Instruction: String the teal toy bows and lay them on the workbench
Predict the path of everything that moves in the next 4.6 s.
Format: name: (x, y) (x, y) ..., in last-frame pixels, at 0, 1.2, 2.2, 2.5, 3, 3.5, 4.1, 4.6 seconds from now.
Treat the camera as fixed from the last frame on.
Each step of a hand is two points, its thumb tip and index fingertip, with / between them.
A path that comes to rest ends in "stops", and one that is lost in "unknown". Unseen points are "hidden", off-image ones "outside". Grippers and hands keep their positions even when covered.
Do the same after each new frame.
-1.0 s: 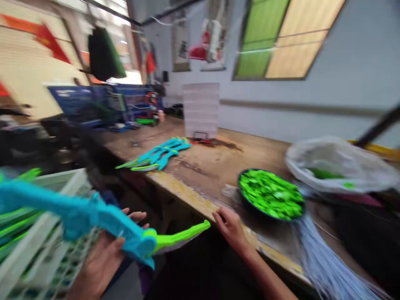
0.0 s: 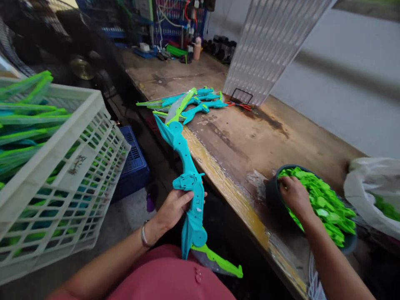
teal and green toy bow: (191, 183) (188, 184) (188, 199) (188, 207) (191, 195) (166, 172) (175, 173) (193, 186)
small green plastic cap: hidden hidden (188, 205) (189, 213) (188, 198) (161, 172) hidden hidden
left hand: (196, 191)/(199, 186) (192, 195)/(192, 185) (184, 208)/(190, 206) (188, 218)/(188, 214) (188, 200)/(193, 195) (159, 168)/(171, 160) (168, 168)/(176, 165) (190, 188)/(188, 181)
right hand: (281, 182)/(278, 183) (191, 190)/(185, 200) (185, 208)/(196, 182) (183, 218)/(194, 196) (186, 204)/(195, 189) (290, 187)/(287, 189) (299, 182)/(303, 191) (225, 188)/(227, 181)

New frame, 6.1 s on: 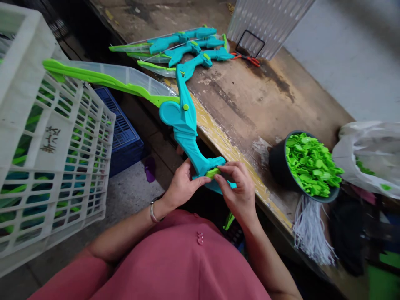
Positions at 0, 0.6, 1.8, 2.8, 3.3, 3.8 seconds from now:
teal and green toy bow: (209, 167) (209, 167) (205, 175) (196, 180) (191, 188) (196, 194)
small green plastic cap: hidden hidden hidden (195, 182) (192, 189) (197, 195)
left hand: (211, 178)/(205, 164) (212, 177)/(205, 164) (206, 182)/(202, 171) (197, 168)/(200, 164) (197, 178)/(204, 170) (201, 180)/(205, 178)
right hand: (217, 173)/(217, 170) (216, 174)/(217, 168) (207, 178)/(213, 170) (305, 211)/(302, 213) unknown

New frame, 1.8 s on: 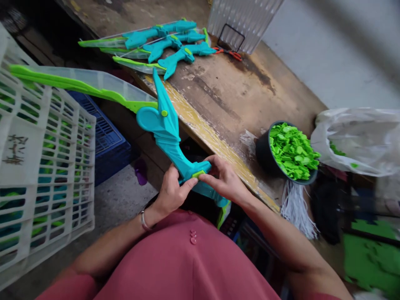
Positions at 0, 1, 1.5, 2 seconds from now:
teal and green toy bow: (195, 172) (187, 177) (182, 186) (188, 192)
small green plastic cap: hidden (186, 180) (183, 187) (189, 193)
left hand: (196, 178)/(192, 168) (186, 166)/(189, 162) (187, 175)/(193, 168) (191, 177)/(195, 174)
right hand: (197, 175)/(202, 166) (291, 194)/(288, 196) unknown

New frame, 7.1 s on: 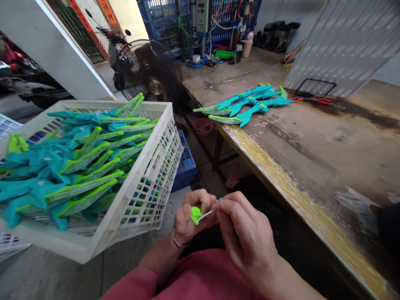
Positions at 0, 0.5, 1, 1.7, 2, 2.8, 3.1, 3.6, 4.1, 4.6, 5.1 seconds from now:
teal and green toy bow: (220, 208) (204, 219) (216, 228) (249, 261) (252, 263) (251, 261) (252, 259) (249, 257) (249, 258) (251, 260) (254, 266)
white bow string: (206, 215) (201, 215) (212, 197) (229, 196) (224, 192) (224, 196) (226, 201) (225, 202) (224, 198) (226, 194) (230, 206)
left hand: (189, 205)/(202, 217) (193, 201)/(203, 212) (203, 184)/(221, 191) (222, 188)/(221, 193) (222, 191)/(222, 196) (220, 188)/(221, 200) (223, 190)/(223, 198) (222, 191)/(222, 201) (223, 188)/(220, 197) (223, 188)/(222, 198) (225, 189)/(222, 201)
right hand: (220, 215)/(212, 216) (216, 215)/(206, 218) (218, 199)/(213, 197) (238, 193)/(232, 196) (229, 191)/(227, 198) (225, 195)/(225, 202) (228, 195)/(225, 199) (226, 193)/(223, 195) (226, 194)/(226, 205) (225, 197)/(223, 190) (242, 210)/(242, 223)

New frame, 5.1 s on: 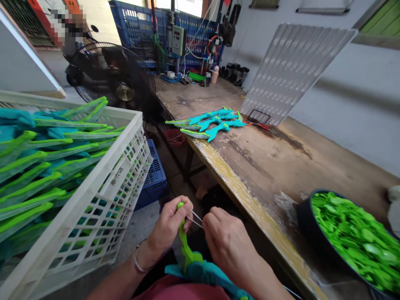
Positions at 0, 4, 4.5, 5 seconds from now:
teal and green toy bow: (216, 277) (234, 138) stops
teal and green toy bow: hidden outside (232, 149) (258, 196)
left hand: (191, 202)/(189, 215) (48, 110)/(32, 107) (230, 281)/(231, 280) (241, 225)/(232, 186)

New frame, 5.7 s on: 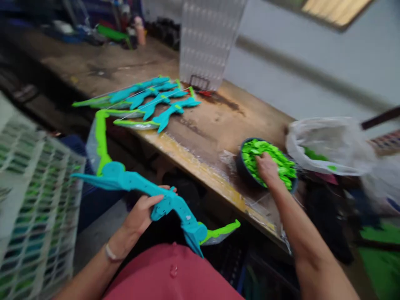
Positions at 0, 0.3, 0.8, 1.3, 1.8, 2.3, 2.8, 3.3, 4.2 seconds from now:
teal and green toy bow: (166, 203) (161, 209) (161, 212) (155, 215) (159, 212) (158, 214) (160, 215) (158, 216) (156, 218)
small green plastic cap: hidden hidden (180, 211) (157, 220) (161, 216) (161, 220) (162, 218) (160, 219) hidden
left hand: (166, 195)/(169, 187) (159, 207)/(164, 195) (160, 214)/(165, 201) (156, 225)/(162, 208) (165, 226)/(165, 208) (163, 225)/(165, 213) (163, 224)/(162, 214) (162, 227)/(160, 218) (160, 224)/(156, 226)
right hand: (258, 161)/(254, 162) (260, 161)/(255, 162) (189, 208)/(181, 214) (159, 218)/(154, 218) (162, 217)/(163, 216) (165, 221)/(159, 213) (161, 221)/(160, 199) (156, 226)/(156, 211) (148, 219)/(162, 219)

